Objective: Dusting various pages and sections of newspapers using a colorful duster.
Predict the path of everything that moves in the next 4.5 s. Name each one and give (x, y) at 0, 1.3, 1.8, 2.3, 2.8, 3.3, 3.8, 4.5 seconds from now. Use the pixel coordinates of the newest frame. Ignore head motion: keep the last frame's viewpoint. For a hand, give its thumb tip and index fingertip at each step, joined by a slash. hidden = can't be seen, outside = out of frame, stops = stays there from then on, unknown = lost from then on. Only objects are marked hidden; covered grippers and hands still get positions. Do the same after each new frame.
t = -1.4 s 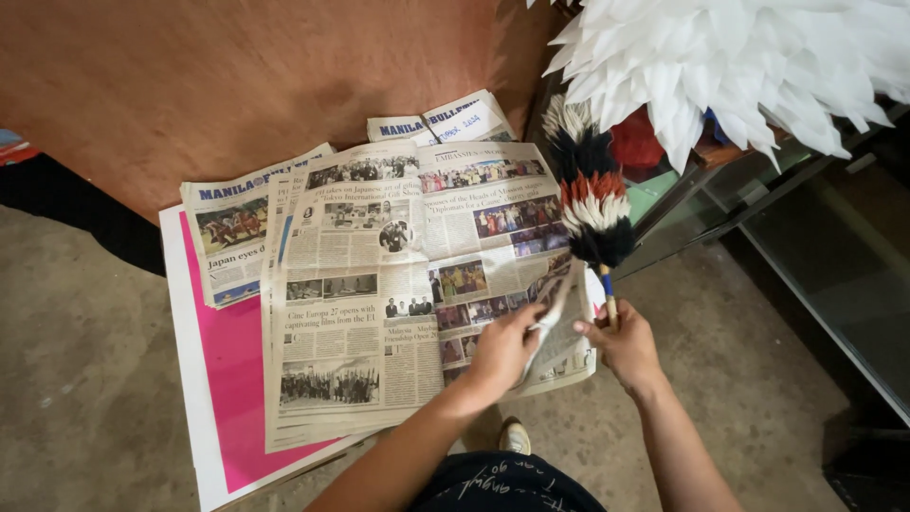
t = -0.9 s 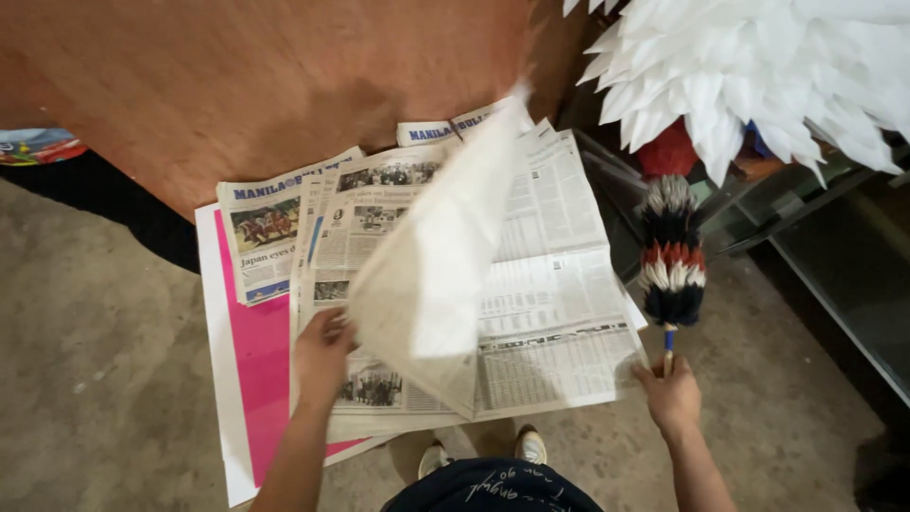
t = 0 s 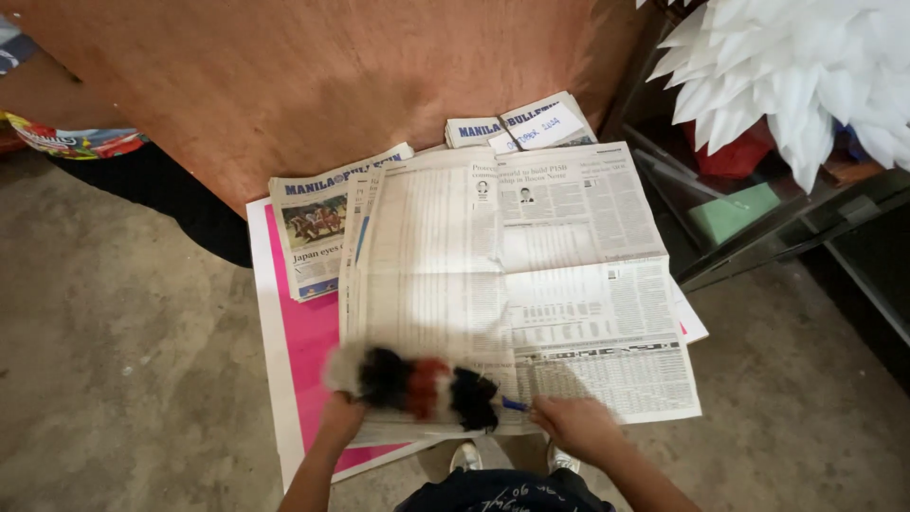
black, red and white yarn duster: (427, 390) (506, 296) (574, 312) (668, 356) (684, 289) (707, 273) (689, 211) (698, 193)
left hand: (360, 404)/(354, 404) (373, 389)/(363, 380) (365, 385)/(356, 377) (364, 385)/(355, 380) (364, 385)/(354, 380) (393, 377)/(369, 358) (650, 421)/(628, 352) (553, 337)/(554, 324)
right hand: (530, 415)/(547, 419) (575, 393)/(579, 393) (635, 454)/(635, 437) (682, 479)/(695, 476) (669, 405)/(677, 410) (681, 390)/(695, 401) (640, 374)/(670, 370) (658, 363)/(694, 370)

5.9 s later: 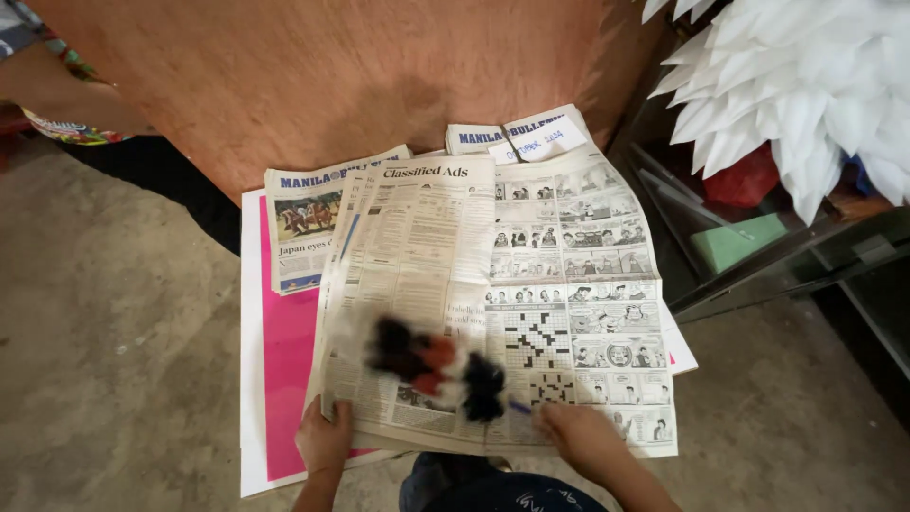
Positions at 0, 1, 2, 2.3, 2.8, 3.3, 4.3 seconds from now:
black, red and white yarn duster: (431, 366) (453, 239) (525, 251) (519, 341) (551, 345) (632, 334) (642, 326)
newspaper with mountain cover photo ("PH a lighthouse"): (488, 296) (483, 295) (485, 295) (488, 292) (483, 292) (485, 298) (498, 281)
left hand: (340, 405)/(330, 409) (344, 401)/(332, 395) (345, 402)/(331, 396) (346, 402)/(333, 400) (389, 393)/(368, 376) (510, 441)/(521, 392) (535, 423)/(535, 377)
right hand: (542, 423)/(556, 432) (551, 295)/(560, 309) (576, 357)/(569, 365) (608, 440)/(600, 441) (622, 459)/(627, 452) (664, 459)/(653, 473) (670, 449)/(659, 460)

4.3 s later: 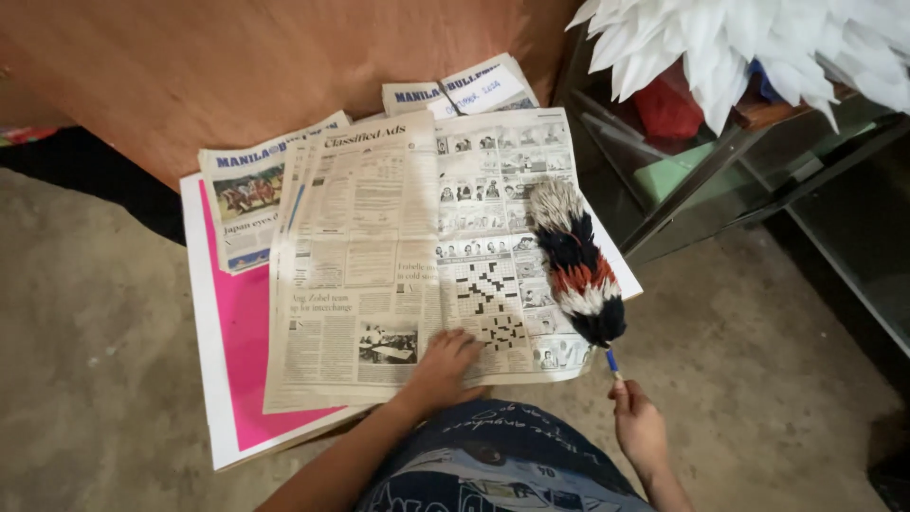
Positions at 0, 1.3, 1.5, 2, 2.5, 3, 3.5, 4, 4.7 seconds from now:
black, red and white yarn duster: (580, 276) (511, 191) (562, 173) (582, 168) (538, 185) (635, 212) (604, 261) (364, 372) (344, 320)
newspaper with mountain cover photo ("PH a lighthouse"): (435, 256) (428, 279) (426, 277) (424, 277) (429, 280) (448, 271) (435, 275) stops
left hand: (491, 385)/(485, 342) (507, 372)/(512, 354) (504, 378)/(535, 354) (533, 368)/(536, 329) (533, 332)/(531, 315) (313, 333)/(319, 329) (289, 414)/(279, 419) (281, 407)/(278, 413) (288, 400)/(282, 412)
right hand: (620, 385)/(614, 398) (510, 342)/(535, 331) (532, 335)/(560, 327) (561, 334)/(569, 342) (539, 350)/(561, 357) (622, 354)/(637, 379) (617, 371)/(633, 383) (478, 404)/(479, 392) (451, 343)/(456, 330)

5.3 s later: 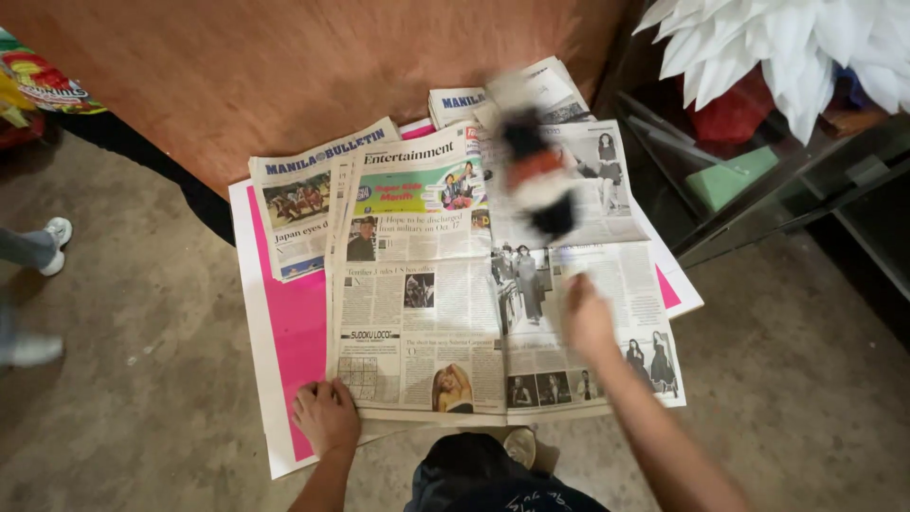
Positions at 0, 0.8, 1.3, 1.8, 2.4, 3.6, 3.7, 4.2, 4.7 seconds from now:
black, red and white yarn duster: (535, 171) (433, 363) (673, 312) (668, 191) (314, 185) (517, 220) (530, 219) (460, 274) (395, 264)
newspaper with mountain cover photo ("PH a lighthouse"): (492, 267) (492, 266) (495, 268) (494, 261) (458, 268) (444, 292) (441, 289) (425, 306) (423, 313)
left hand: (338, 383)/(336, 397) (340, 382)/(336, 393) (342, 382)/(338, 397) (345, 367)/(333, 371) (551, 383)/(540, 356) (391, 278)/(365, 295) (387, 282)/(365, 297) (349, 308)/(340, 314) (359, 314)/(333, 322)
right hand: (572, 285)/(575, 283) (550, 426)/(554, 426) (684, 435)/(681, 446) (648, 337)/(667, 346) (464, 328)/(477, 317) (570, 326)/(569, 331) (574, 330)/(572, 337) (553, 359)/(560, 355) (501, 337)/(508, 337)

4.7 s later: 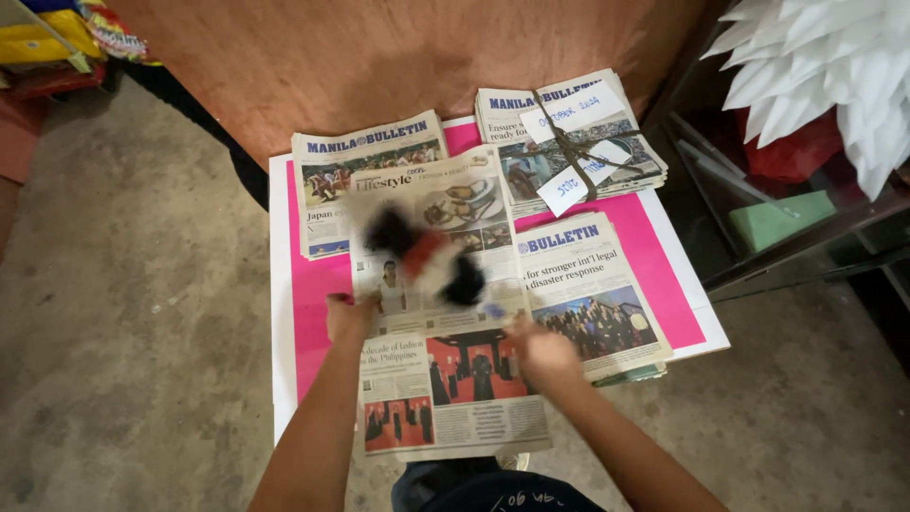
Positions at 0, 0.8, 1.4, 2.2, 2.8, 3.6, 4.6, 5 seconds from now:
black, red and white yarn duster: (421, 255) (542, 273) (611, 288) (742, 246) (744, 215) (566, 297) (690, 276) (651, 271)
newspaper with mountain cover photo ("PH a lighthouse"): (441, 306) (449, 304) (456, 304) (463, 226) (525, 299) (510, 321) (561, 300) (546, 304)
left hand: (378, 298)/(351, 302) (380, 299)/(372, 297) (388, 297)/(375, 287) (385, 163)/(395, 156) (408, 208)/(424, 196) (431, 286)/(429, 279) (504, 365)/(523, 357) (503, 392)/(521, 363)
right hand: (518, 344)/(525, 345) (599, 394)/(602, 387) (667, 409)/(666, 412) (743, 388)/(727, 394) (738, 376)/(719, 381) (617, 429)/(621, 424) (703, 423)/(695, 422) (695, 426)/(693, 417)

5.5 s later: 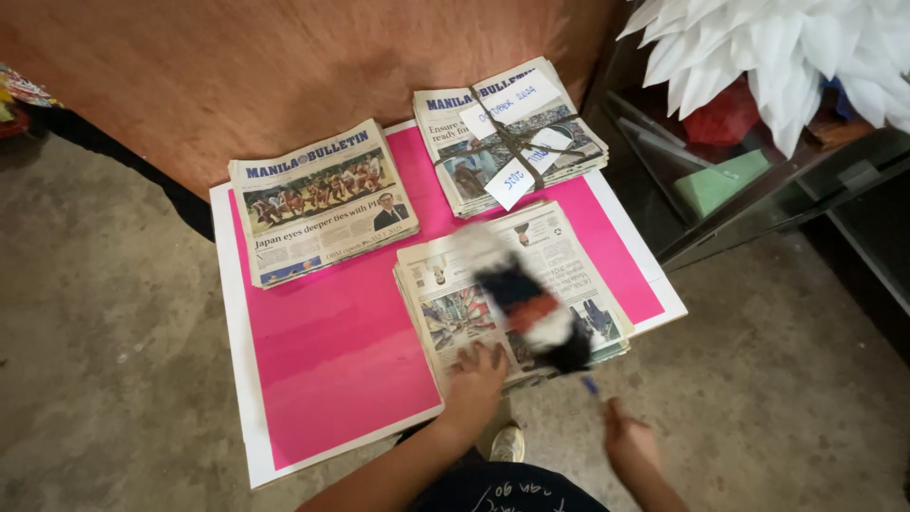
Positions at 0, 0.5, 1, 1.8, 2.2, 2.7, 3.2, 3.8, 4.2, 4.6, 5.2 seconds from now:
black, red and white yarn duster: (529, 310) (670, 269) (574, 256) (585, 267) (578, 272) (583, 279) (694, 226) (602, 204) (476, 220) (511, 193) (510, 282)
newspaper with mountain cover photo ("PH a lighthouse"): (505, 296) (455, 213) (318, 208) (319, 191) stops
newspaper with group cover photo ("Marcos pushes"): (513, 284) (513, 284) (513, 284) (513, 284) (451, 233) (489, 280) (539, 209) (528, 208) (545, 227) (542, 222) (553, 195)
left hand: (488, 377)/(494, 341) (365, 289)/(371, 276) (368, 254)/(372, 251) (393, 248)/(390, 253) (410, 265)/(403, 250) (470, 360)/(462, 348) (451, 308)/(457, 303) (442, 219)/(430, 202) (460, 256)/(440, 254) (460, 255)/(439, 237) (441, 242)/(429, 235)
right hand: (608, 416)/(610, 410) (662, 404)/(648, 413) (599, 385)/(588, 390) (607, 389)/(596, 399) (603, 389)/(591, 401) (602, 391)/(588, 404) (667, 377)/(651, 375) (625, 355)/(624, 345) (542, 319)/(520, 286) (561, 316)/(552, 300) (578, 403)/(566, 374)

